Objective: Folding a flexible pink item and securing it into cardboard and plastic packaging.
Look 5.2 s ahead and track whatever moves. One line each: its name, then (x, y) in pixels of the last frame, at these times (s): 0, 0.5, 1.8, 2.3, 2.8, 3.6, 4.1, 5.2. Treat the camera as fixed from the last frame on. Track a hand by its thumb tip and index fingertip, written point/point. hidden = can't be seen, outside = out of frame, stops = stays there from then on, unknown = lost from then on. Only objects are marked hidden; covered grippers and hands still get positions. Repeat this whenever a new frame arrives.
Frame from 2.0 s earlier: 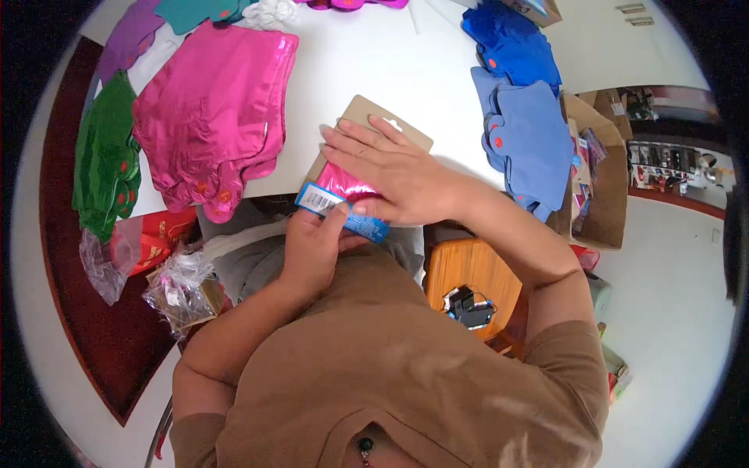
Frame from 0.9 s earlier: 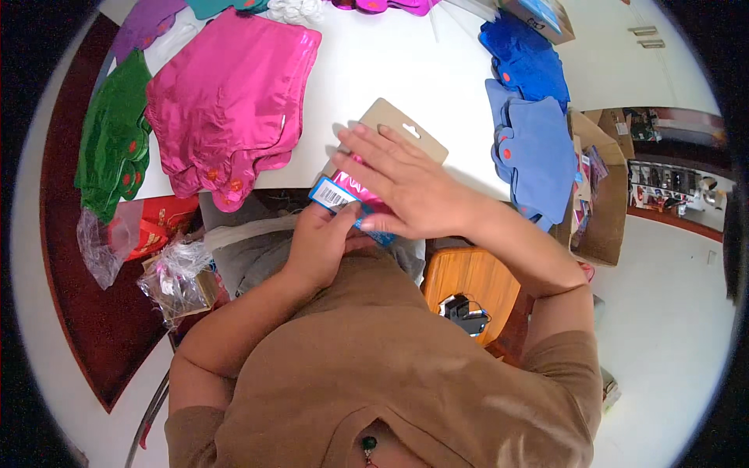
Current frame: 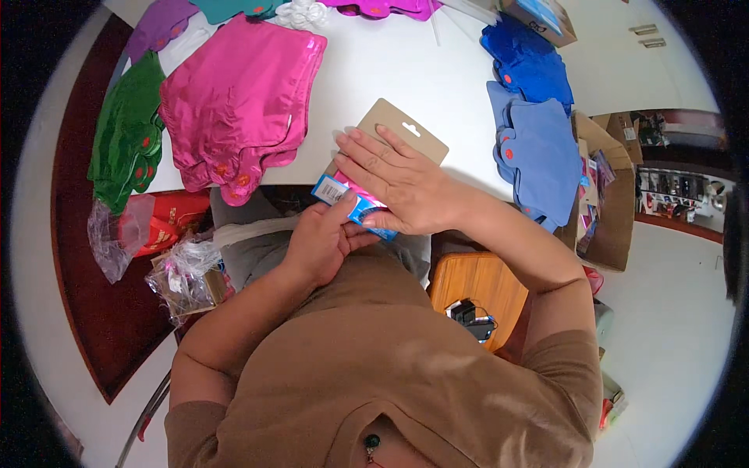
cardboard backing card with folded pink foil balloon: (378, 173) (379, 171) (379, 170) (379, 153) (383, 151) (351, 212) (343, 186) (370, 190)
clear plastic bag with printed warning: hidden hidden hidden hidden outside (405, 71) (398, 89) (402, 92)
left hand: (351, 192)/(366, 194) (356, 197)/(367, 193) (356, 205)/(364, 197) (348, 195)/(359, 188) (349, 191)/(363, 191) (311, 250)/(317, 250) (310, 233)/(316, 221) (341, 221)/(345, 218)
right hand: (367, 221)/(344, 161) (367, 221)/(343, 160) (442, 121)/(431, 110) (476, 17)/(480, 23) outside/(466, 5) (395, 114)/(407, 116) (426, 116)/(427, 126) (378, 228)/(376, 224)

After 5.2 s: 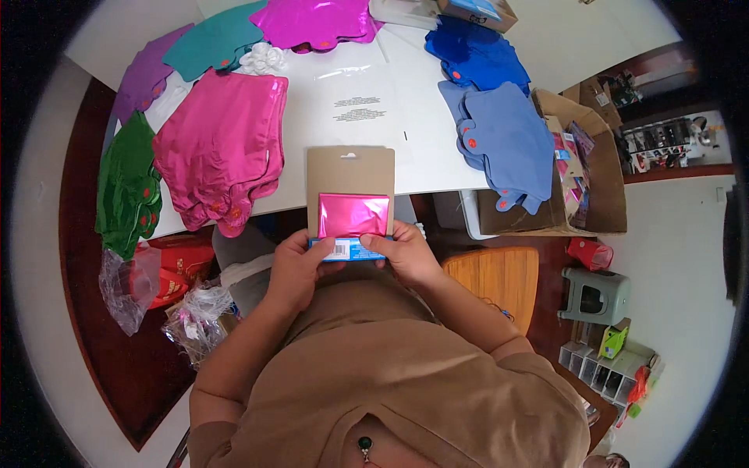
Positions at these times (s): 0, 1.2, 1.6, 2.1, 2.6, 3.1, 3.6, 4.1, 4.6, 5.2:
cardboard backing card with folded pink foil balloon: (350, 205) (350, 223) (373, 220) (387, 217) (390, 208) (386, 204) (383, 203) (381, 203) (375, 202) (364, 202)
clear plastic bag with printed warning: (358, 111) (358, 111) (358, 111) (355, 108) (354, 109) (354, 112) (357, 110) (355, 114) (354, 120) (343, 133)
left hand: (329, 237)/(333, 235) (340, 219)/(344, 214) (335, 210)/(336, 216) (334, 144)/(333, 135) (327, 150)/(333, 141) (331, 152)/(331, 147) (327, 154)/(341, 137) (325, 148)/(324, 144) (327, 165)/(327, 158) (325, 184)/(324, 179)
right hand: (364, 237)/(361, 235) (371, 248)/(367, 248) (395, 243)/(392, 243) (424, 231)/(412, 229) (422, 220)/(413, 222) (418, 216)/(409, 213) (414, 216)/(406, 211) (411, 218)/(406, 216) (398, 220)/(394, 223) (385, 222)/(380, 225)

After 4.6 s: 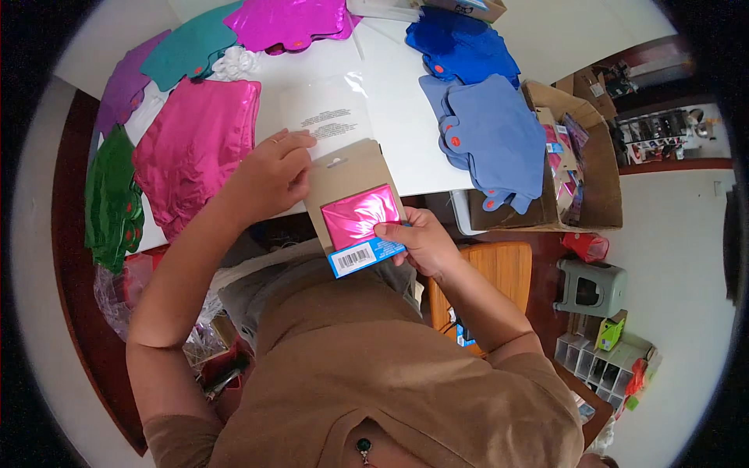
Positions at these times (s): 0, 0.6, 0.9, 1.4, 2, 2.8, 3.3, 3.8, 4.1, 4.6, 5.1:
cardboard backing card with folded pink foil balloon: (353, 207) (342, 208) (341, 209) (336, 203) (330, 201) (324, 203) (327, 200) (327, 202) (325, 203) (325, 201) (316, 188)
clear plastic bag with printed warning: (328, 123) (316, 138) (316, 140) (315, 147) (321, 147) (315, 163) (318, 162) (318, 162) (315, 164) (316, 163) (307, 158)
left hand: (303, 172)/(302, 164) (301, 191)/(298, 187) (299, 194)/(295, 190) (307, 201)/(310, 190) (326, 197)/(333, 183) (295, 250)/(297, 240) (301, 210)/(320, 211) (305, 207)/(319, 206) (310, 207)/(322, 208) (312, 205)/(324, 206) (291, 224)/(317, 205)
right hand: (378, 226)/(374, 228) (364, 228)/(360, 231) (363, 226)/(359, 227) (355, 222)/(349, 219) (351, 221)/(345, 217) (344, 223)/(340, 218) (345, 220)/(343, 213) (346, 221)/(342, 215) (345, 220)/(342, 215) (367, 258)/(356, 239) (358, 229)/(350, 217)

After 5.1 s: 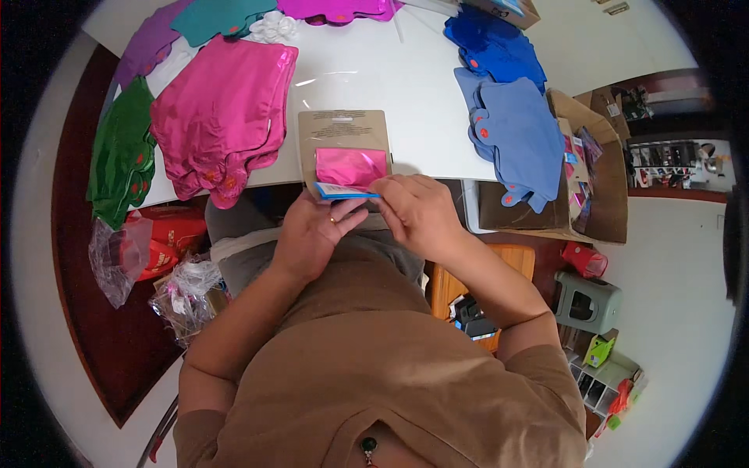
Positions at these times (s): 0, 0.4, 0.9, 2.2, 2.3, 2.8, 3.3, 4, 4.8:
clear plastic bag with printed warning: (342, 124) (338, 126) (342, 138) (351, 137) stops
left hand: (315, 190)/(343, 174) (344, 191)/(348, 176) (348, 207)/(353, 192) (326, 199)/(333, 194) (327, 198)/(333, 194) (325, 192)/(335, 194) (321, 189)/(332, 193) (319, 191)/(330, 194) (319, 202)/(302, 192)
right hand: (383, 203)/(377, 189) (378, 207)/(367, 186) (375, 218)/(364, 190) (387, 193)/(386, 199) (387, 193)/(385, 201) (389, 186)/(388, 196) stops

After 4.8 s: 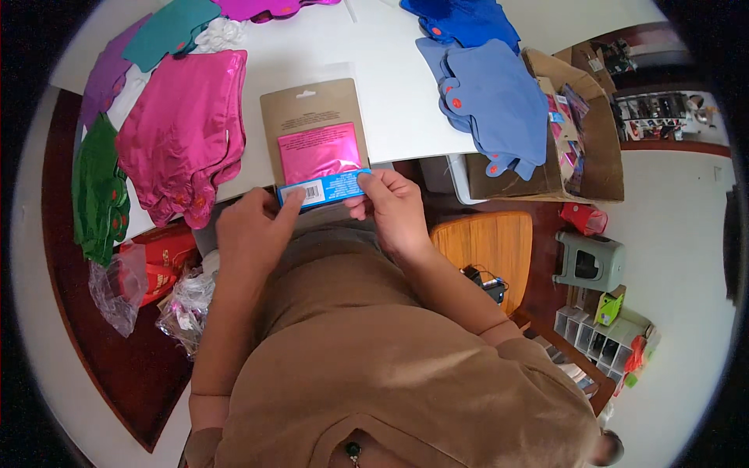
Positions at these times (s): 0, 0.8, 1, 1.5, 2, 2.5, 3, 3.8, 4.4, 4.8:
cardboard backing card with folded pink foil balloon: (316, 144) (314, 140) (316, 139) (318, 137) (319, 136) (323, 139) (323, 133) (318, 133) (309, 129) (314, 134)
left hand: (292, 203)/(274, 196) (333, 184)/(331, 168) (336, 182)/(335, 167) (348, 176)/(349, 166) (334, 173)/(341, 158) (301, 190)/(315, 184) (303, 180)/(319, 181) (316, 191)/(325, 192) (314, 184)/(324, 188) (252, 129)/(251, 147)

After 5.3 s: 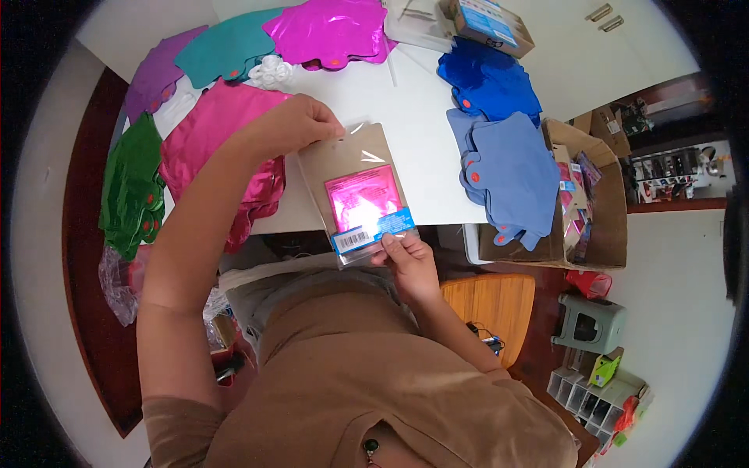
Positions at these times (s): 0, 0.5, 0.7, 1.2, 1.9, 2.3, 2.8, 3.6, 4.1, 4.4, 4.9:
left hand: (342, 131)/(334, 138) (339, 124)/(338, 135) (341, 136)/(337, 141) (335, 135)/(330, 141) (336, 132)/(335, 142) (336, 131)/(336, 142) (335, 139)/(329, 145) (331, 126)/(331, 127) (327, 170)/(336, 169) (323, 171)/(323, 177) (324, 176)/(337, 172)
right hand: (388, 236)/(378, 244) (389, 237)/(385, 239) (388, 237)/(386, 239) (387, 237)/(383, 229) (388, 236)/(387, 232) (387, 238)/(383, 234) (388, 237)/(383, 234) (386, 237)/(381, 237) (379, 237)/(372, 234) stops

